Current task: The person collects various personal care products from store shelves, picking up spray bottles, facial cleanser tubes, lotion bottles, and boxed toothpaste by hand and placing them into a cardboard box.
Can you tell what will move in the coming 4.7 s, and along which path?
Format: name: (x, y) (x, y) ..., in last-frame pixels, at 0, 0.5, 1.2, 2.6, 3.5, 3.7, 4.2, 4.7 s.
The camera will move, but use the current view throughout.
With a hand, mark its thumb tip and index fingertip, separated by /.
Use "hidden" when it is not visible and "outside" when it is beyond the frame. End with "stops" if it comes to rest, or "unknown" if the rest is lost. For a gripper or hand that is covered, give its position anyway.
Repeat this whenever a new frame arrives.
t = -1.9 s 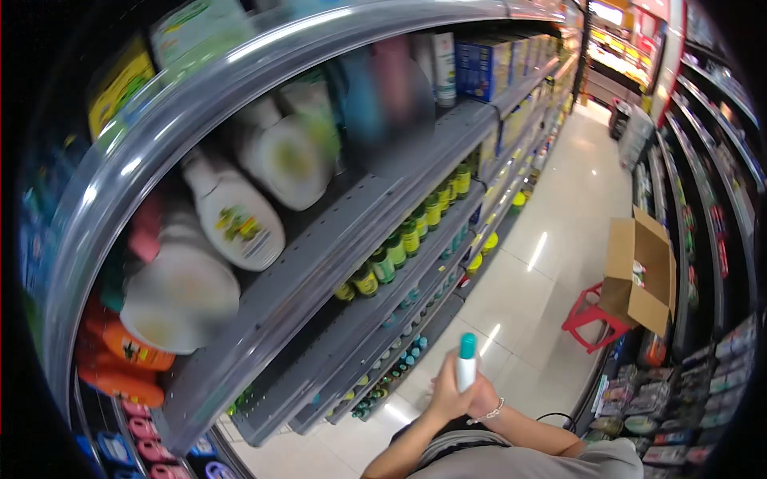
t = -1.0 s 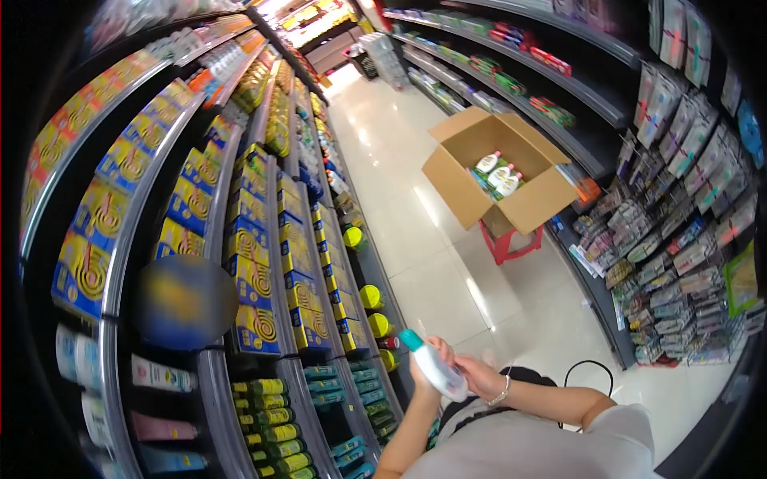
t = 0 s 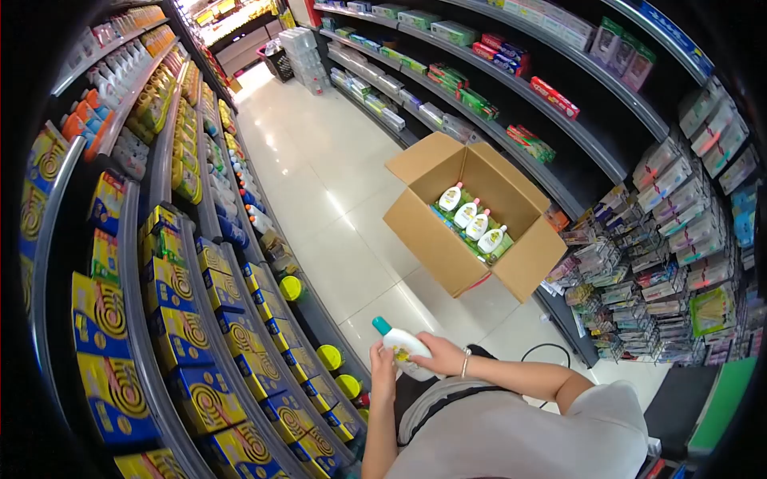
white lotion bottle with teal cap: (406, 351) (469, 216) (439, 222) (460, 198) stops
left hand: (385, 349)/(387, 341) (358, 293)/(356, 288) (371, 204)/(370, 202) (352, 185)/(351, 190) (299, 152)/(304, 158) (297, 144)/(300, 150) (309, 106)/(311, 109) (349, 78)/(350, 81)
right hand: (412, 359)/(414, 340) (469, 232)/(480, 222) (443, 239)/(445, 234) (451, 217)/(462, 223) (422, 180)/(431, 188) (420, 161)/(427, 165) (393, 119)/(396, 122) (393, 106)/(397, 110)

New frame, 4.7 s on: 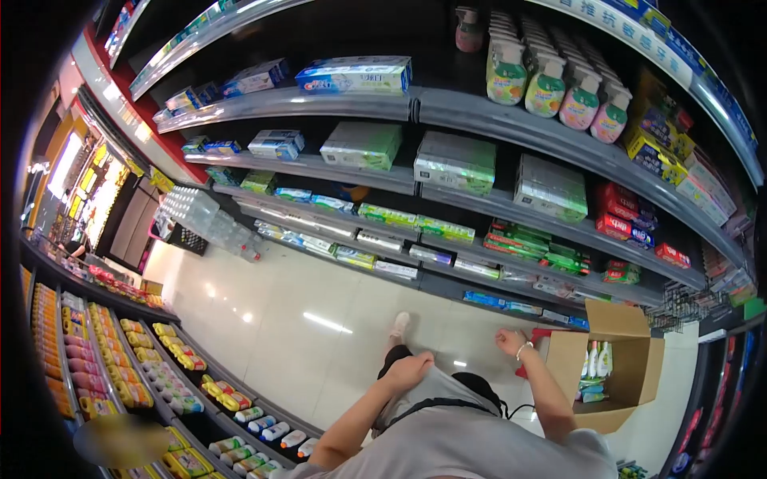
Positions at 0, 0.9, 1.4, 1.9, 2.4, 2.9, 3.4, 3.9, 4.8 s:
green and white toothpaste box: (454, 164) (455, 175) (489, 219) (521, 414) outside (588, 456) (608, 416) (588, 389) (602, 378)
left hand: (431, 362)/(430, 360) (416, 186)/(410, 162) (452, 232)/(447, 200) (484, 415)/(529, 390) (503, 477)/(546, 467) (579, 446)/(597, 423) (602, 417)/(615, 395) (599, 424)/(599, 407) (577, 441)/(575, 424)
right hand: (495, 341)/(496, 338) (477, 197)/(496, 185) (490, 251)/(532, 236) (496, 429)/(517, 445) outside outside (606, 437)/(615, 425) (605, 391)/(603, 381) (593, 389)/(597, 379)

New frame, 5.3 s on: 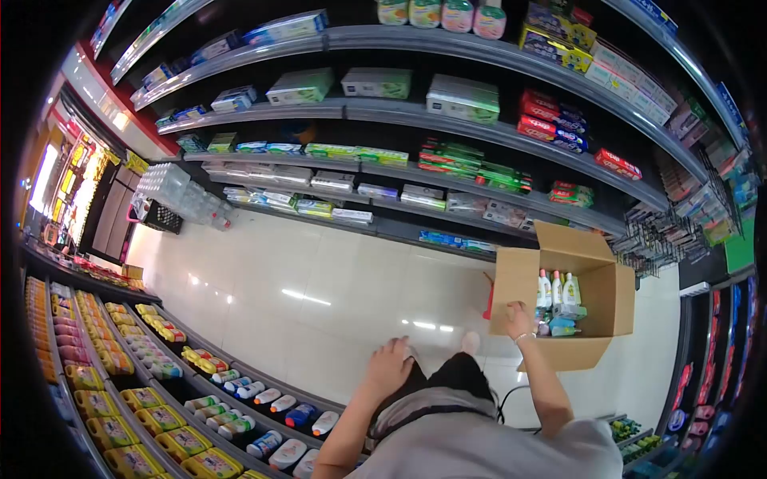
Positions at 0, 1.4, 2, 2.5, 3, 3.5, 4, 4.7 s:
green and white toothpaste box: (463, 99) (463, 99) (462, 108) (489, 146) (534, 326) (545, 361) (578, 316) (578, 322)
left hand: (410, 360)/(404, 338) (390, 159)/(390, 140) (436, 121)/(423, 110) (463, 154)/(457, 115) (525, 313)/(535, 281) (541, 371)/(546, 347) (566, 323)/(573, 308) (570, 323)/(573, 315)
right hand: (506, 316)/(511, 306) (483, 143)/(494, 129) (478, 122)/(498, 120) (513, 169)/(522, 180) (516, 359)/(530, 358) (498, 402)/(524, 408) (483, 455)/(485, 455) (500, 467)/(497, 466)

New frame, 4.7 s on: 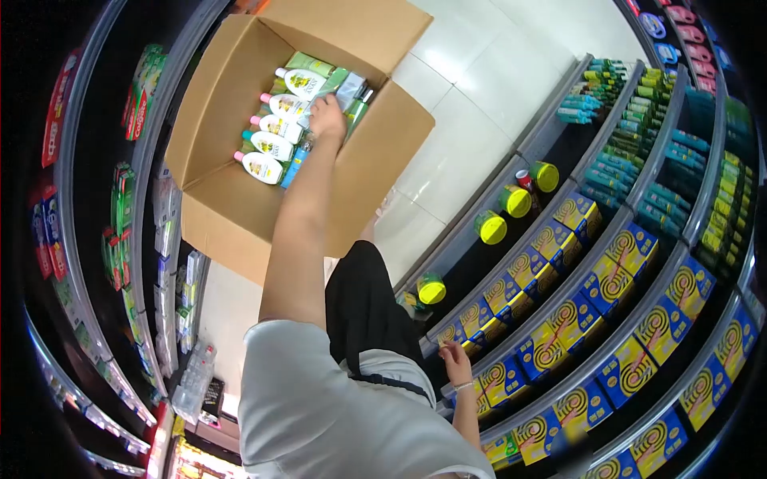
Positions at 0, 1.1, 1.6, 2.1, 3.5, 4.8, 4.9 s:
green and white toothpaste box: (346, 96) hidden hidden hidden hidden (338, 111) (338, 111)
green and white toothpaste box: (108, 377) (108, 377) (108, 377) (108, 377) (108, 377) (179, 434) (190, 437)
left hand: (338, 113)/(331, 100) (239, 370)/(228, 362) (229, 397)/(219, 391) (218, 408)/(211, 406) (126, 391)/(118, 393) (169, 428)/(160, 426) (182, 433)/(174, 433)
right hand: (445, 350)/(445, 344) (357, 312)/(360, 309) (325, 313)/(325, 308) (283, 360)/(288, 355) (115, 381)/(104, 375) (191, 434)/(183, 440) (197, 435)/(192, 440)

